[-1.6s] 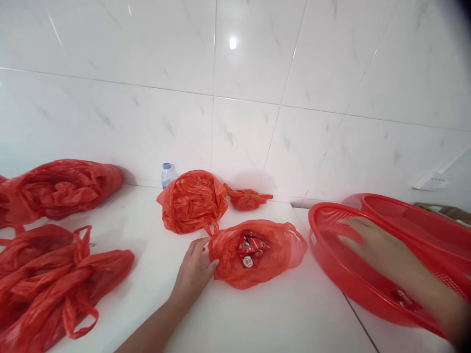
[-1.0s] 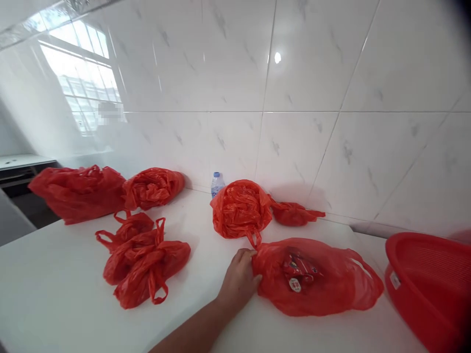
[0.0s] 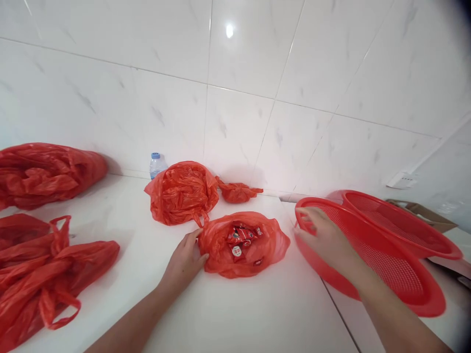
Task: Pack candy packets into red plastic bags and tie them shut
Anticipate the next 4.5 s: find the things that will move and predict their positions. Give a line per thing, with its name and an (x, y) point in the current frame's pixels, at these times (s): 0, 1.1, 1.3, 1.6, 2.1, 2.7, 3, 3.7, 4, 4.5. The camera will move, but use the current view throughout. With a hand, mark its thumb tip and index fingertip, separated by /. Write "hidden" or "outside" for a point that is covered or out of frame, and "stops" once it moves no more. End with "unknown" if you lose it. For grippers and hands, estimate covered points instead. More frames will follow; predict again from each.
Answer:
red plastic bag with candy: (242, 244) (242, 244) (244, 245) (243, 247) (253, 232) (232, 284) (234, 274) (239, 247) stops
red colander basket with label: (370, 257) (424, 303) (386, 275) (342, 244) stops
left hand: (203, 254)/(203, 230) (206, 252)/(202, 229) (207, 247)/(196, 225) (205, 247)/(199, 225) (202, 174)/(197, 155) (170, 320)/(173, 268) (212, 249)/(215, 238) (208, 222)/(217, 229) (207, 222)/(214, 227) (211, 232)/(216, 227)
right hand: (297, 229)/(295, 211) (399, 336)/(378, 306) unknown

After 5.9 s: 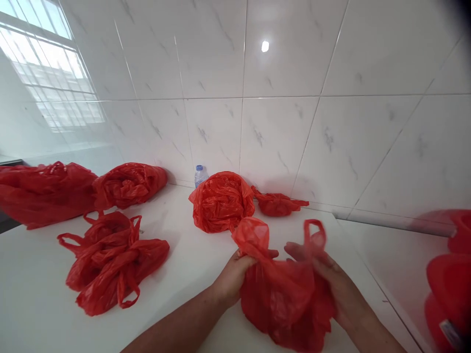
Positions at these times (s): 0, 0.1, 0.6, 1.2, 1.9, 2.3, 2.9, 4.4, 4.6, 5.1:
red plastic bag with candy: (286, 294) (290, 292) (281, 295) (279, 300) (283, 297) (282, 298) (290, 305) (243, 304) (157, 267) (91, 258)
left hand: (264, 259)/(272, 254) (259, 255)/(265, 251) (259, 243)/(255, 258) (277, 262)/(269, 257) (270, 250)/(277, 270) (265, 248)/(274, 246) (285, 273)/(292, 261) (238, 309)/(247, 300) (142, 276)/(156, 262) (184, 252)/(191, 223)
right hand: (311, 253)/(295, 246) (321, 247)/(303, 242) (297, 242)/(277, 253) (269, 256)/(266, 259) (296, 246)/(273, 261) (275, 268)/(271, 250) (288, 261)/(277, 252) (303, 249)/(299, 247) (302, 249)/(298, 247) (266, 251)/(261, 236)

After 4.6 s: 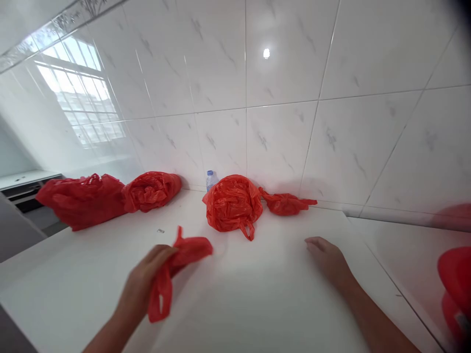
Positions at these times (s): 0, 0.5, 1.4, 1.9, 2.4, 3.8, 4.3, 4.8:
red plastic bag with candy: (179, 260) (126, 252) stops
red plastic bag: hidden hidden (239, 225) (256, 241) (306, 256) (332, 257) (332, 257) (334, 261)
left hand: (169, 264)/(179, 253) (201, 246)/(206, 221) (230, 216)/(241, 203) (228, 205)/(231, 204) (225, 206)/(229, 205) (240, 224)/(236, 202) (234, 200)/(230, 194) (226, 191)/(222, 189)
right hand: (310, 245)/(306, 244) (275, 247)/(270, 234) (253, 240)/(247, 238) (300, 290)/(289, 288) (368, 304)/(366, 301) (253, 216)/(246, 204) (263, 222)/(256, 220) (264, 238)/(262, 217)

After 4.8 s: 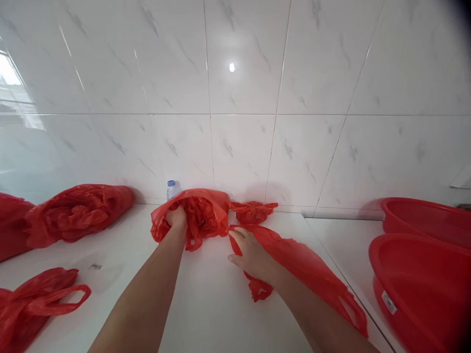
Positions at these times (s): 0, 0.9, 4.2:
red plastic bag: (298, 267) (275, 255) (273, 332)
left hand: (190, 203)/(186, 202) (222, 257)/(222, 244) unknown
right hand: (232, 255)/(230, 231) (326, 298)/(311, 286) (291, 323)/(279, 293)

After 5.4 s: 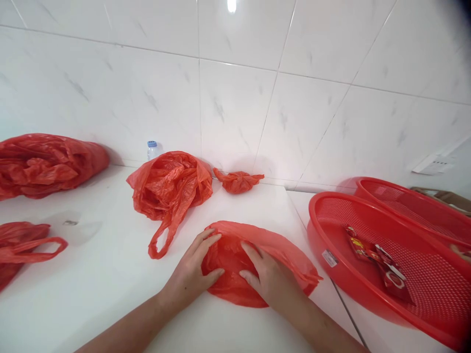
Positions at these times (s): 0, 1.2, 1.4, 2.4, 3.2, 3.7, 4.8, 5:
right hand: (244, 271)/(244, 245) (244, 278)/(240, 253) stops

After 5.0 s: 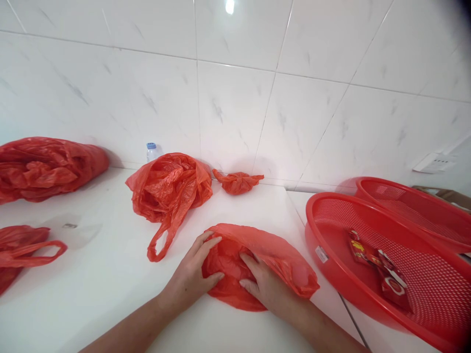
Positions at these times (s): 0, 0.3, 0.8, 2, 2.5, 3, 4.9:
red plastic bag: (254, 265) (254, 265) (254, 265) (244, 264) (244, 265) (248, 266) (250, 271)
handful of red candy packets: (378, 265) (378, 265) (378, 265) (378, 265) (376, 259) (374, 253) (262, 261)
left hand: (214, 270)/(220, 239) (213, 271)/(221, 239) (213, 270)/(221, 239) (217, 262)/(212, 232) (215, 259)/(211, 232) (216, 263)/(212, 232) (215, 268)/(216, 237)
right hand: (243, 281)/(238, 255) (243, 281)/(239, 255) (243, 281)/(239, 254) (397, 280)/(373, 233) unknown

